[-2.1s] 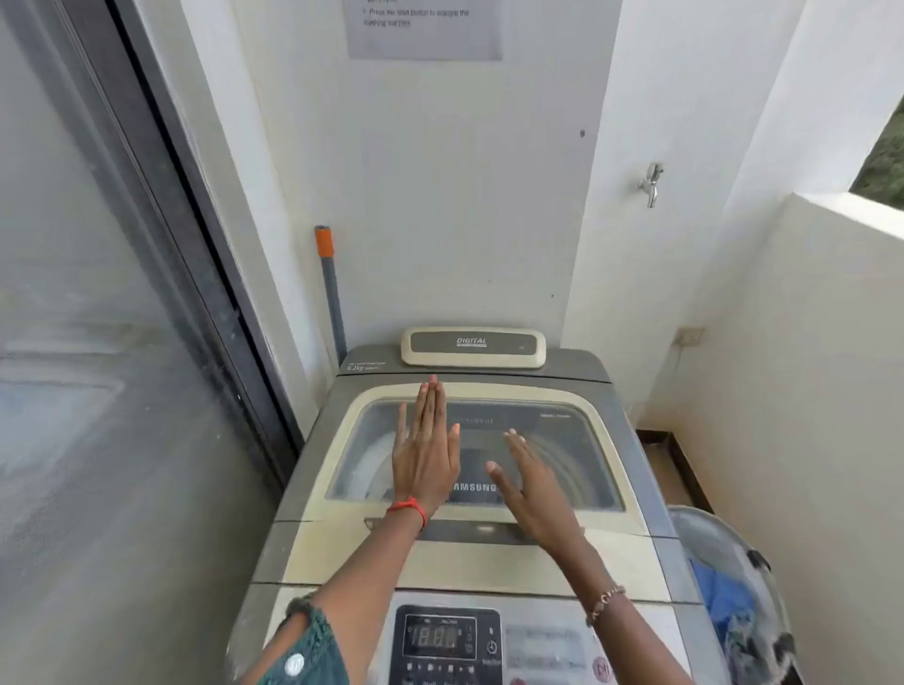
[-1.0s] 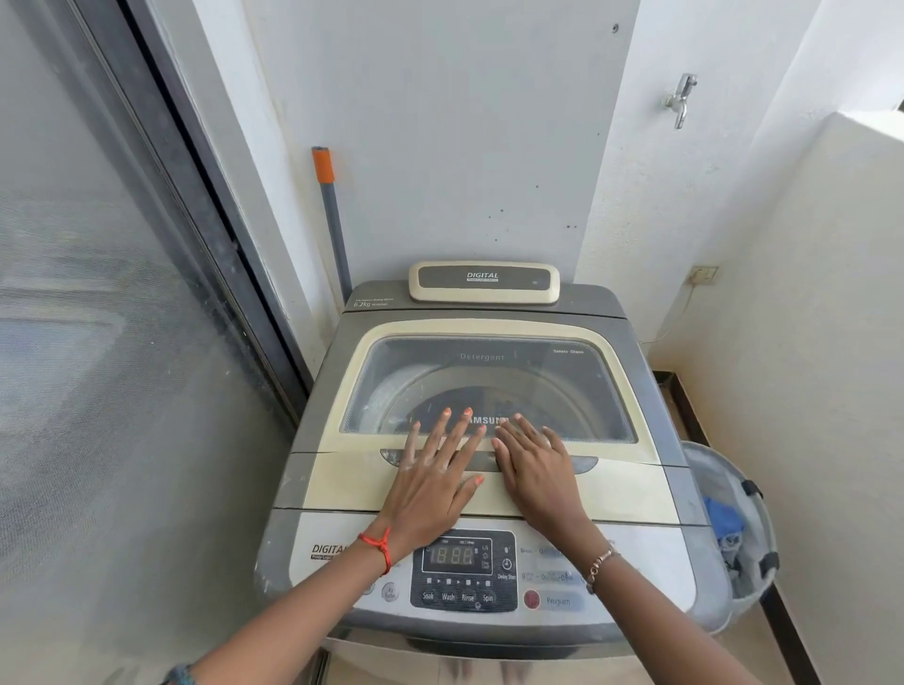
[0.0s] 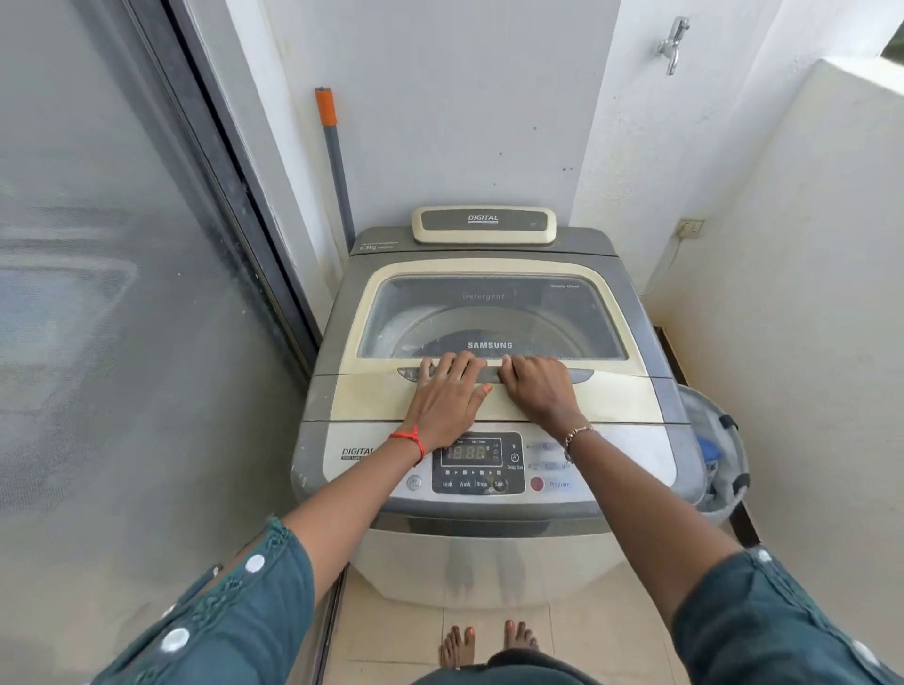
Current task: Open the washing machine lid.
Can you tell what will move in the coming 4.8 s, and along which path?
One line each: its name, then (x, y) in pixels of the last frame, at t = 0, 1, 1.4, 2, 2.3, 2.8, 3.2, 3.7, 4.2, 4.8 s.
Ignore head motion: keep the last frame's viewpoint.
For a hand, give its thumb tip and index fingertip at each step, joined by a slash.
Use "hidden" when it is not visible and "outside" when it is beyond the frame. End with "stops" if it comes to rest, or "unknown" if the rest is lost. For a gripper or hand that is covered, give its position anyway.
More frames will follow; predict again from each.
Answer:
washing machine lid: (492, 339) (511, 245) (505, 202) (491, 171) (490, 171) (494, 170) (493, 169) (493, 169) (480, 177) (480, 177)
left hand: (489, 382)/(480, 368) (514, 205)/(480, 215) (511, 125)/(481, 139) (500, 48)/(473, 72) (502, 38)/(470, 68) (473, 57)/(483, 2) (486, 109)/(467, 26) (476, 136)/(461, 54) (465, 181)/(458, 115) (622, 208)/(647, 149)
right hand: (507, 357)/(522, 385) (515, 183)/(525, 204) (521, 107)/(540, 138) (537, 114)/(510, 39) (532, 89)/(509, 53) (546, 48)/(526, 48) (526, 140)/(532, 63) (537, 149)/(534, 74) (544, 176)/(540, 105) (654, 218)/(663, 148)

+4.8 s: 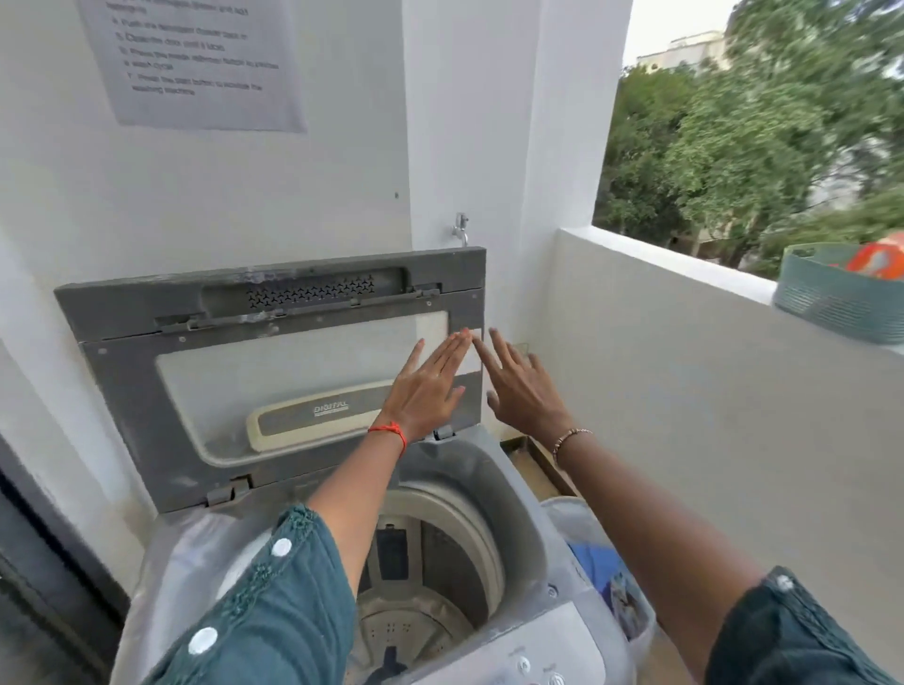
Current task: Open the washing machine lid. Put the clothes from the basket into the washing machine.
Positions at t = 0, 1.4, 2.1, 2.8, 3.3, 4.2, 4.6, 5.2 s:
bundle of blue and navy clothes: (596, 565) (596, 565) (581, 583) (582, 542) (560, 410) (391, 656) (391, 656) hidden
left hand: (460, 387)/(465, 335) (597, 531)/(580, 535) (581, 556)/(560, 551) (589, 521)/(601, 522) (597, 380)/(619, 366) (333, 622)/(337, 539) (529, 462)/(533, 407) (579, 560)/(577, 520)
right hand: (490, 390)/(477, 333) (599, 571)/(611, 530) (606, 583)/(601, 575) (604, 546)/(601, 509) (619, 426)/(644, 360) (376, 610)/(345, 553) (547, 460)/(547, 419) (596, 593)/(591, 552)

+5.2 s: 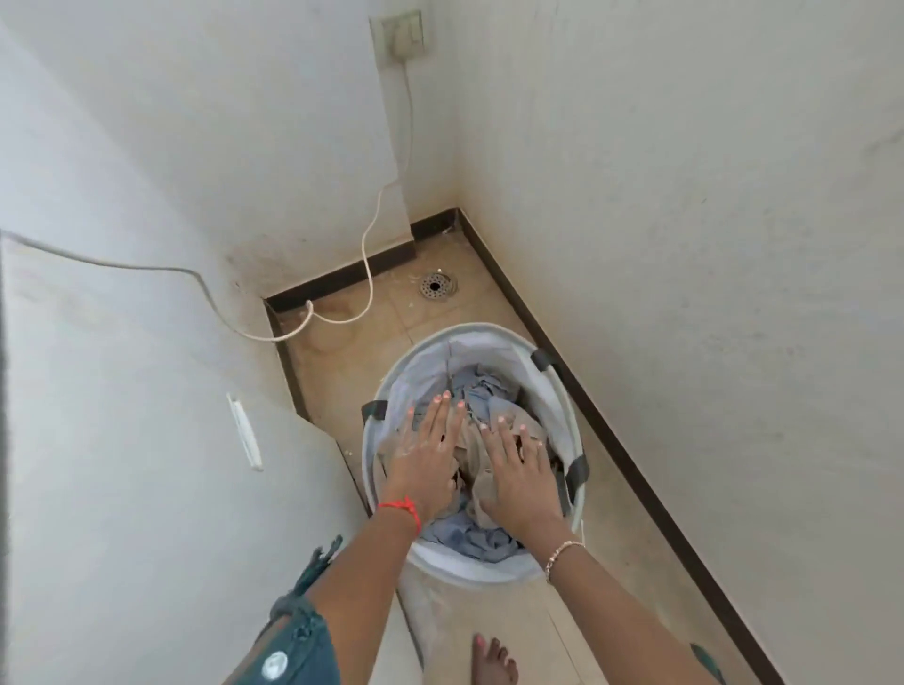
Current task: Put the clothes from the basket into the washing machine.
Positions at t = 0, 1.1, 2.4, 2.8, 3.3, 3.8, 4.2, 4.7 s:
beige garment: (477, 459) (431, 327) hidden hidden hidden hidden outside outside
large grey cloth: (473, 534) (473, 534) (473, 534) (473, 534) (474, 457) (465, 437) (266, 504) hidden
left hand: (456, 462)/(457, 396) (412, 333)/(486, 269) unknown
right hand: (480, 509)/(485, 436) (533, 386)/(511, 339) (331, 566)/(374, 471) (510, 471)/(525, 406) (500, 486)/(475, 438) (525, 490)/(505, 450) (513, 354)/(407, 231) unknown

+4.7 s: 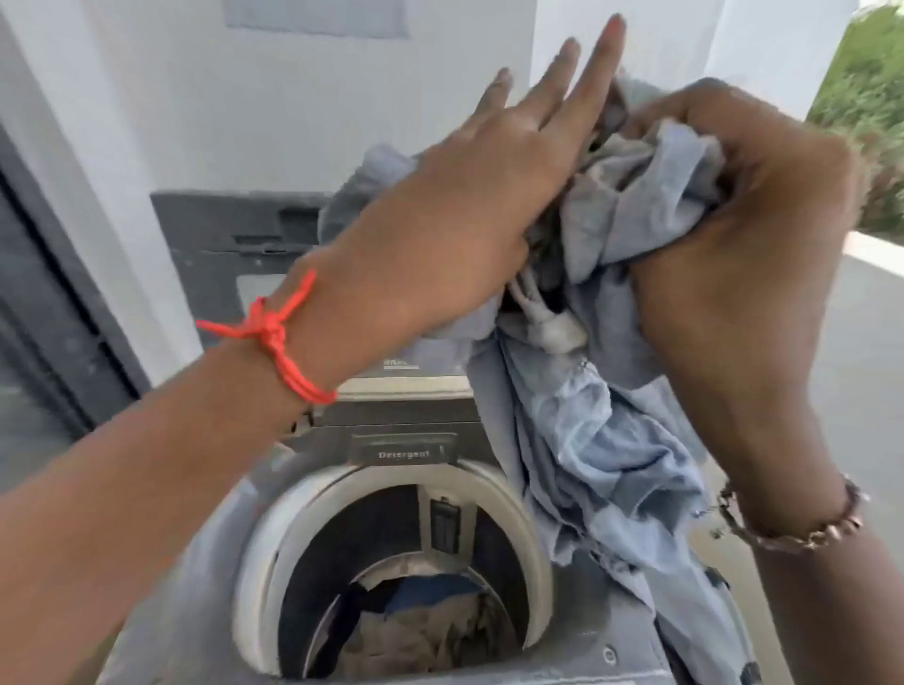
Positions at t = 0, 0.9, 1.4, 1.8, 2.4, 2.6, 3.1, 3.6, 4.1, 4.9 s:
large grey cloth: (579, 325) (489, 561) (448, 520) (474, 584) (403, 609) (388, 612) (378, 568) stops
brown curtain with eyelets: (679, 653) (679, 653) (679, 653) (679, 653) (679, 653) (679, 653) (679, 653) (679, 653) (662, 636) (730, 543)
left hand: (501, 196)/outside (366, 519)/(407, 445) (371, 516)/(361, 420) (329, 530)/(378, 437) (377, 486)/(422, 407) (388, 477)/(423, 395) (690, 473)/(701, 405) (667, 657)/(671, 591) outside/(640, 648) (696, 644)/(699, 573)
right hand: (631, 151)/(618, 176) (554, 547)/(531, 470) (397, 424)/(375, 423) (419, 553)/(423, 540) (396, 486)/(386, 473) (403, 521)/(403, 511) (696, 494)/(696, 486) (669, 676)/(676, 623) outside/(633, 663) (705, 641)/(690, 618)

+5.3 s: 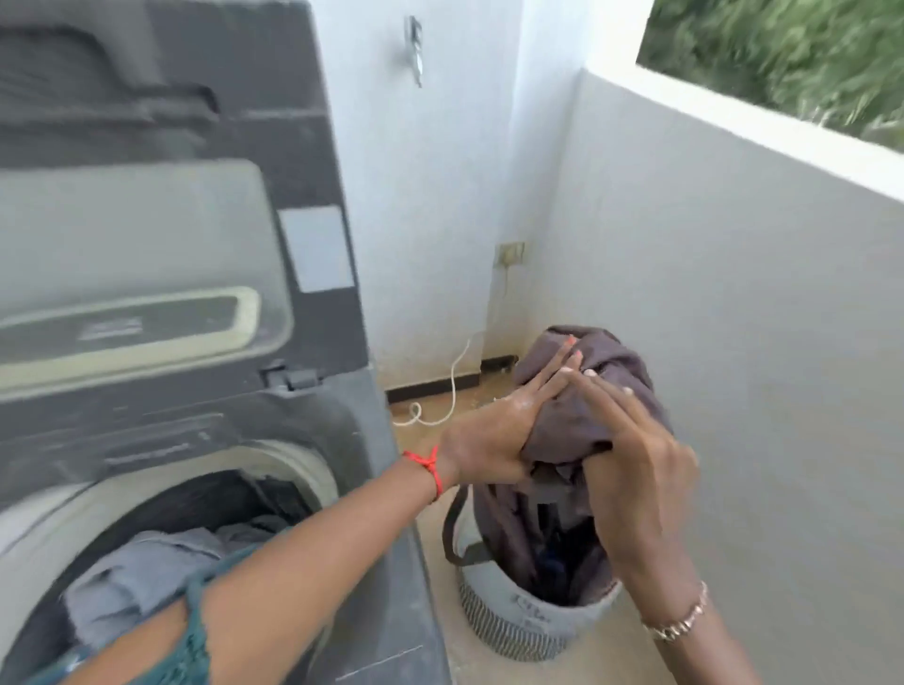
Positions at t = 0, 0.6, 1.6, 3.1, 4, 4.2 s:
brown curtain with eyelets: (572, 438) hidden outside outside outside outside

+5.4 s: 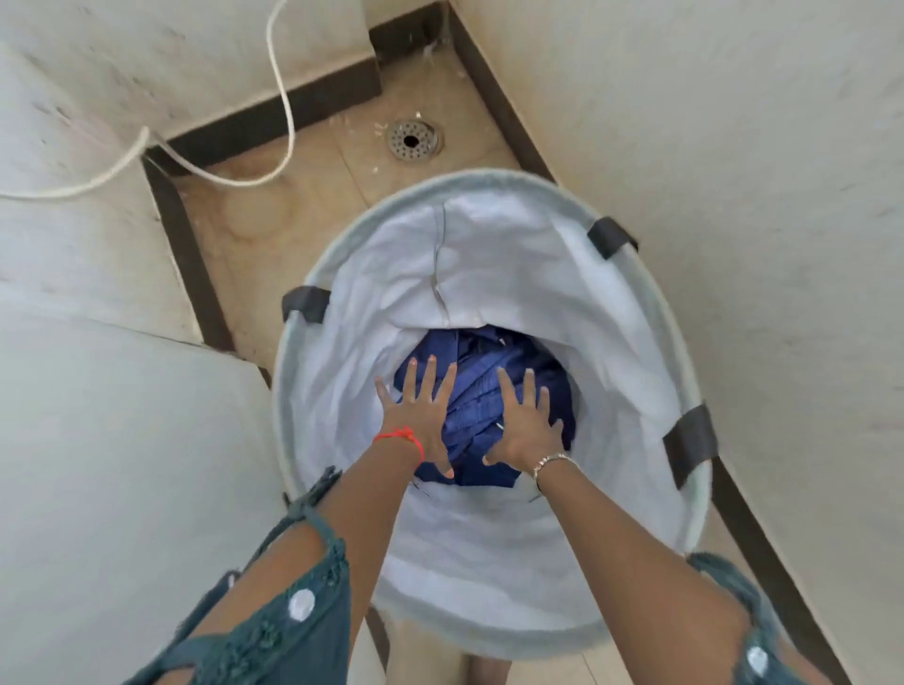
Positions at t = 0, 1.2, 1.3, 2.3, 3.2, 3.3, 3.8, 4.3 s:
blue curtain with eyelets: (480, 403) (502, 419) (488, 529) hidden hidden hidden hidden hidden
left hand: (453, 469)/(447, 360) (432, 401)/(468, 346) (311, 391)/(439, 288) unknown
right hand: (488, 458)/(504, 367) (555, 456)/(506, 385) (675, 574)/(516, 392) unknown

